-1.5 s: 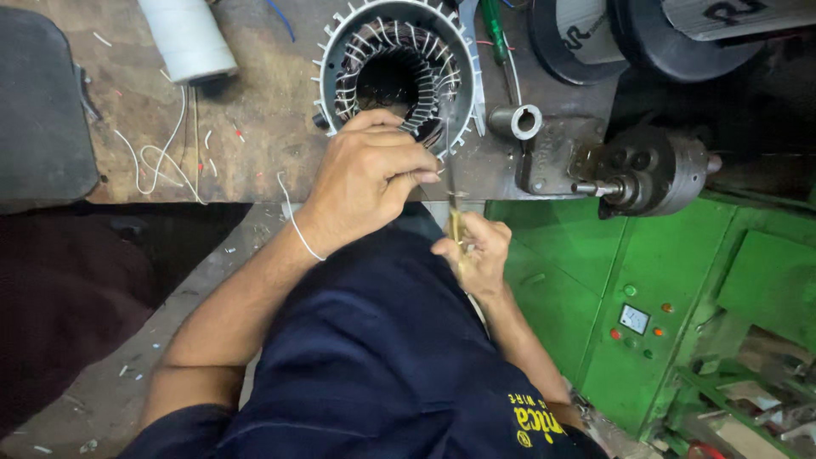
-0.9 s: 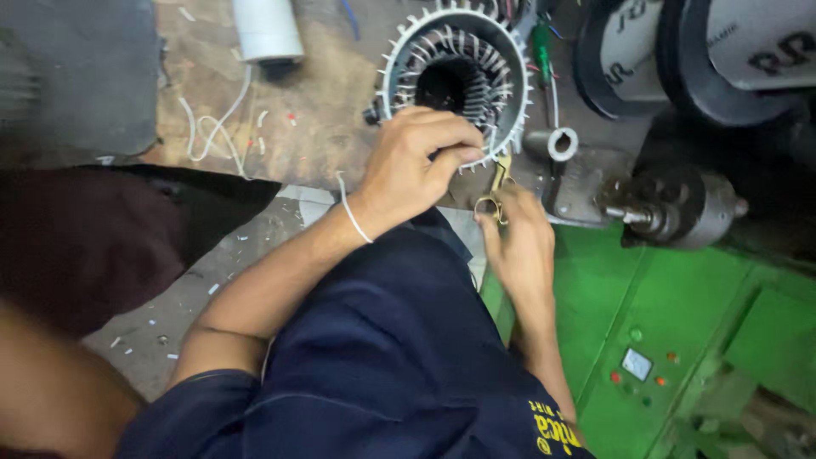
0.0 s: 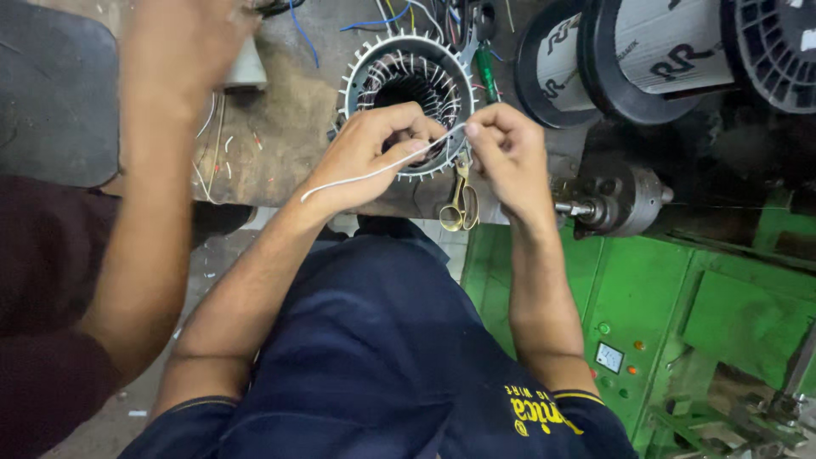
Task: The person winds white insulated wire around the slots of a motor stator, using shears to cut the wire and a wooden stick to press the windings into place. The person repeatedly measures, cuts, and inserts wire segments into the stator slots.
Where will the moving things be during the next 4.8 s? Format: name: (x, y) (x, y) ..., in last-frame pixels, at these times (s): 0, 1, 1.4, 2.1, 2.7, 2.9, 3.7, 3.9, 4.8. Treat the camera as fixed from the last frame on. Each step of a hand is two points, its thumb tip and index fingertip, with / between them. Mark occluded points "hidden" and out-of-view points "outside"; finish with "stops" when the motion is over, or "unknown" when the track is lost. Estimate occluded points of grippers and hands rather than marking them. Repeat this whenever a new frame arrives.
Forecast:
length of white insulated wire: (389, 166) (440, 170) (415, 161) (425, 169) (422, 156) (422, 154) (427, 164) (449, 175) (440, 186)
left hand: (426, 147)/(425, 143) (406, 143)/(408, 146) (407, 147)/(410, 151) (405, 147)/(399, 142) (399, 137)/(397, 136) (394, 139)/(393, 126) (406, 142)/(402, 140) (408, 144)/(403, 144) (411, 163)/(415, 162)
right hand: (471, 127)/(469, 134) (477, 186)/(475, 188) (425, 166)/(428, 144) (404, 159)/(404, 144) (410, 150)/(413, 148) (409, 149)/(411, 150) (408, 153)/(412, 146) (419, 149)/(425, 126) (424, 159)/(428, 154)

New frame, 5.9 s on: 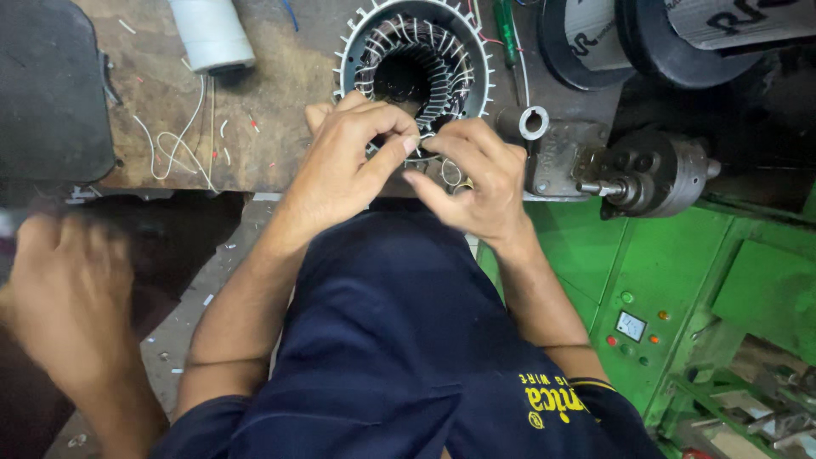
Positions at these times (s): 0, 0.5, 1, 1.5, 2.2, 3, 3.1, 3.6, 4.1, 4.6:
length of white insulated wire: (444, 168) (442, 171) (448, 176) (433, 153) (433, 156) (410, 143) (408, 143) (403, 151) stops
left hand: (412, 143)/(410, 143) (417, 148)/(410, 154) (420, 157)/(425, 158) (393, 140)/(387, 141) (423, 159)/(423, 156) (396, 153)/(397, 137) (395, 150)/(394, 133) (392, 160)/(393, 149) (395, 164)/(392, 149) (396, 157)/(398, 146)
right hand: (423, 162)/(430, 145) (425, 164)/(434, 158) (429, 168)/(432, 162) (436, 153)/(441, 151) (434, 153)/(437, 149) (418, 143)/(415, 139) (416, 141)/(412, 136) (410, 149)/(413, 142) stops

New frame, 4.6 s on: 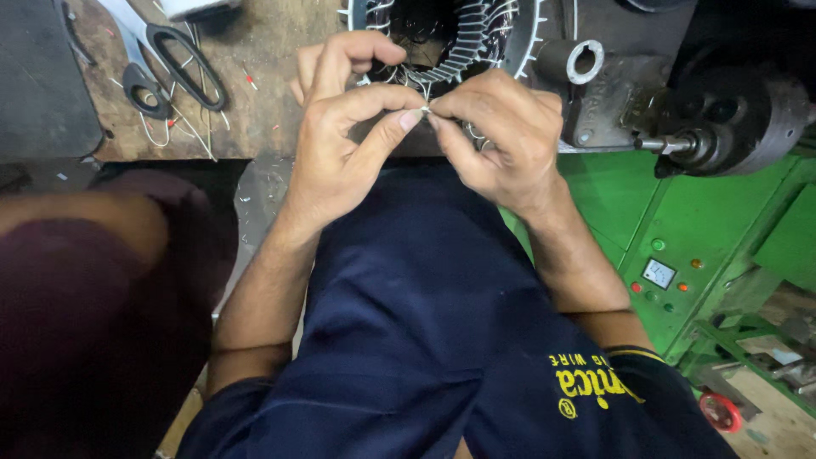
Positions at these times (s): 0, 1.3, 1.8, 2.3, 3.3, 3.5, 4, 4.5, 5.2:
length of white insulated wire: (430, 112) (486, 204) (505, 166) (508, 132) (458, 39) (451, 50) (446, 79) (444, 87) (462, 80)
left hand: (420, 120)/(422, 106) (423, 122)/(440, 101) (443, 137)/(456, 101) (446, 123)/(443, 117) (446, 32)/(439, 41) (435, 34)/(434, 39) (438, 35)/(433, 43) (444, 43)/(431, 24) (450, 73)/(450, 36)
right hand: (433, 116)/(440, 105) (481, 207)/(469, 210) (527, 181)/(515, 176) (521, 152)/(504, 146) (442, 88)/(446, 86) (443, 108)/(444, 105) (470, 89)/(493, 27) (452, 64)/(455, 54) (484, 43)/(488, 43)

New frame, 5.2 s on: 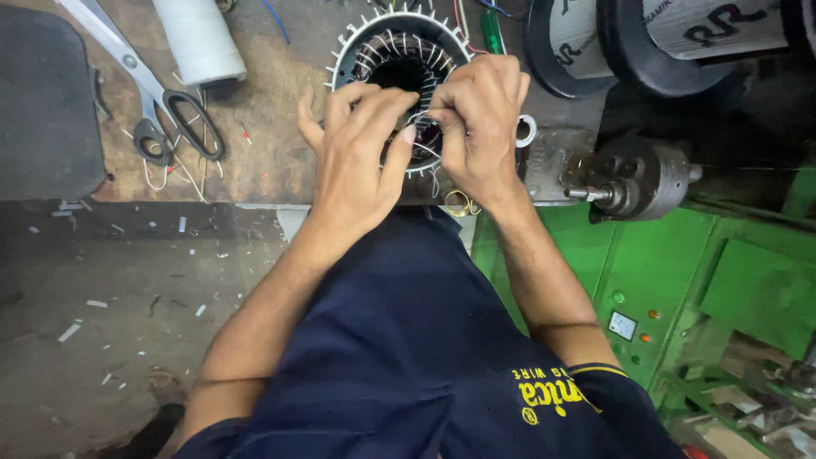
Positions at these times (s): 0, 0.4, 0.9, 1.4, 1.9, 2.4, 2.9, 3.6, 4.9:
left hand: (412, 132)/(412, 105) (414, 130)/(416, 122) (429, 135)/(426, 112) (410, 134)/(403, 131) (407, 139)/(403, 135) (410, 129)/(408, 127) (409, 133)/(409, 130) (412, 145)/(401, 135) (407, 152)/(398, 146)
right hand: (439, 111)/(441, 111) (444, 102)/(451, 104) (440, 116)/(455, 115) (438, 113)/(443, 109) (426, 120)/(432, 121) (417, 132)/(425, 119) (421, 140)/(423, 127) (426, 136)/(421, 133) unknown

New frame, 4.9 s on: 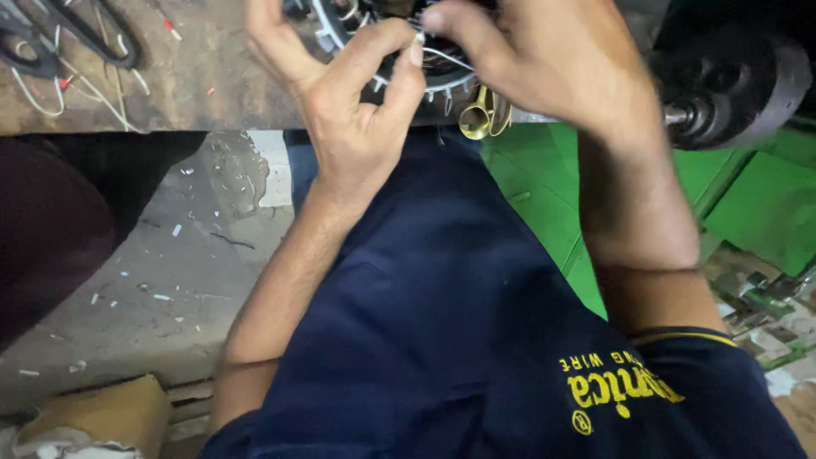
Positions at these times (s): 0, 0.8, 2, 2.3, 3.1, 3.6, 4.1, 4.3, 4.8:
length of white insulated wire: (440, 54) (421, 45) (448, 58) (439, 42) (439, 98) (445, 83) (444, 125) (451, 123) (621, 196)
left hand: (418, 55)/(406, 44) (418, 57)/(413, 53) (418, 58)/(414, 43) (424, 50)/(413, 39) (454, 148)/(449, 144) (481, 197)/(475, 205) (393, 83)/(414, 46) (391, 85)/(416, 47) (418, 84)/(428, 36)

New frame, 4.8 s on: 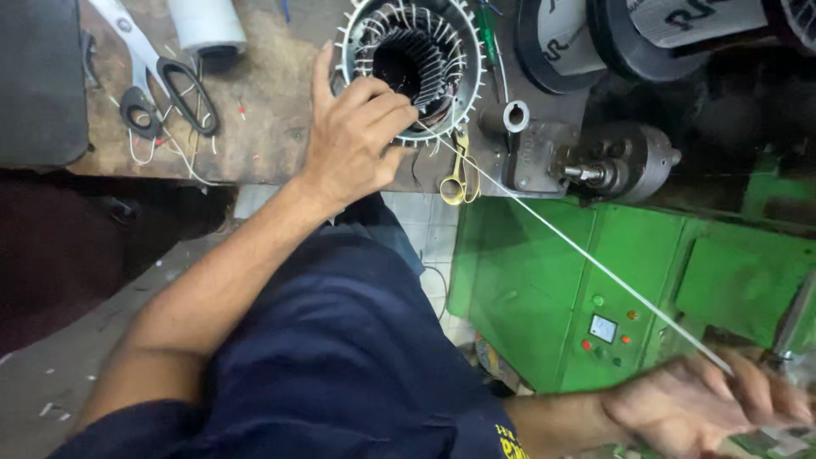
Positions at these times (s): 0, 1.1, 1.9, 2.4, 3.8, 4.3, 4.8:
length of white insulated wire: (574, 245) (446, 140) hidden hidden (430, 145) (424, 140) (417, 169)
left hand: (408, 151)/(414, 116) (401, 132)/(407, 126) (402, 136)/(407, 129) (420, 160)/(418, 159) (418, 148)/(411, 123) (415, 119)/(407, 112) (419, 119)/(410, 113)
right hand: outside/(798, 417) (473, 143)/(477, 136) (448, 153)/(444, 150) (447, 159)/(427, 140) (425, 161)/(445, 154) (415, 139)/(440, 122) (432, 184)/(448, 207)

